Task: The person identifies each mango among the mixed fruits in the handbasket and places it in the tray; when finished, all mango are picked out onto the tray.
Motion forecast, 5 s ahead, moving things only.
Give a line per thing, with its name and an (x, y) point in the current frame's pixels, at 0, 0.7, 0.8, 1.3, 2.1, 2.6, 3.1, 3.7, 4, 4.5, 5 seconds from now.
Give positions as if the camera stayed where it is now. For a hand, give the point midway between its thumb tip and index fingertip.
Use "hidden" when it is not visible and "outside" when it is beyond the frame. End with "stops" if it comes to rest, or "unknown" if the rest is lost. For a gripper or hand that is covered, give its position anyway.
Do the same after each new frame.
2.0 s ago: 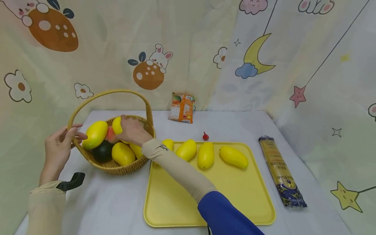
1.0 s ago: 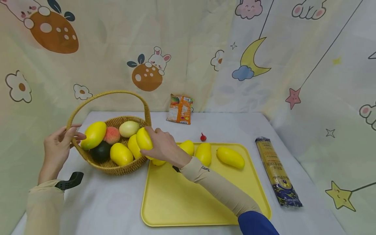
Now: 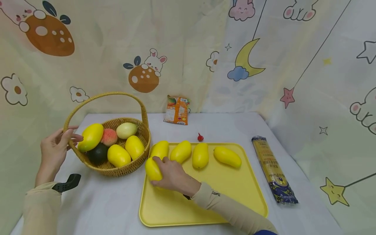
yellow mango: (154, 170) (156, 179) (155, 179) (157, 184) stops
yellow mango: (135, 148) (135, 148) (135, 148) (135, 148) (135, 148) (133, 148) (133, 147) (133, 148) (133, 148) (134, 142) (146, 139)
right hand: (152, 171) (154, 179) (154, 179) (154, 166) (135, 149) (132, 140) (131, 143) (131, 145) (130, 145) (129, 138) (143, 132)

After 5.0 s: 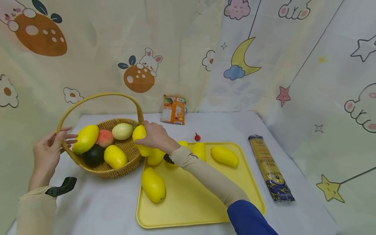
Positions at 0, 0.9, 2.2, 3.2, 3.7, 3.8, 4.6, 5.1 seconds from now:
yellow mango: (142, 140) (171, 171) (176, 185) stops
right hand: (139, 133) (169, 164) (172, 175) (156, 161) (140, 156) (135, 155) (116, 151) (113, 154)

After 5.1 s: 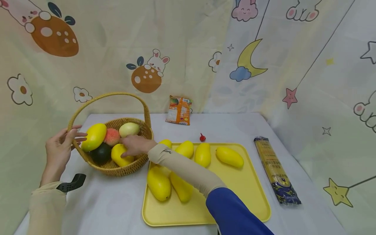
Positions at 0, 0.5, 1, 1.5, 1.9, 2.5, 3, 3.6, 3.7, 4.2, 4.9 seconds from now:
yellow mango: (122, 155) (121, 154) (121, 154) (121, 147) (125, 143) (157, 145) (189, 163) (201, 172) (202, 174) (201, 179) (203, 182)
right hand: (120, 152) (119, 155) (119, 156) (119, 148) (123, 143) (155, 145) (189, 162) (202, 173) (203, 175) (201, 179) (199, 173)

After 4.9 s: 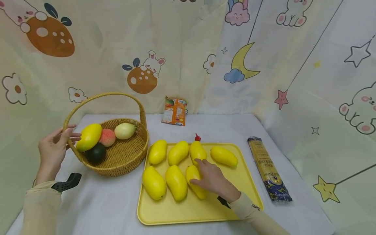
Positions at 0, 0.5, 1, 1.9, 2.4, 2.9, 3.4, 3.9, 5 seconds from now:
yellow mango with green tip: (89, 137) (89, 137) (89, 137) (89, 137) (89, 137) (89, 139) (88, 140) (89, 141) (117, 136)
right hand: (193, 172) (175, 157) (149, 148) (112, 136) (98, 136) (91, 138) (88, 143) (88, 142) (115, 139)

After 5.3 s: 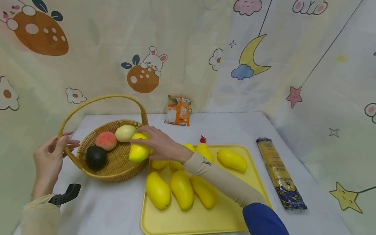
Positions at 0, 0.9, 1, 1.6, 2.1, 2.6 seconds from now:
yellow mango with green tip: (140, 147) (211, 165) (216, 169) (228, 182) (226, 186) (225, 187)
right hand: (139, 149) (210, 170) (216, 173) (228, 186) (226, 188) (223, 192)

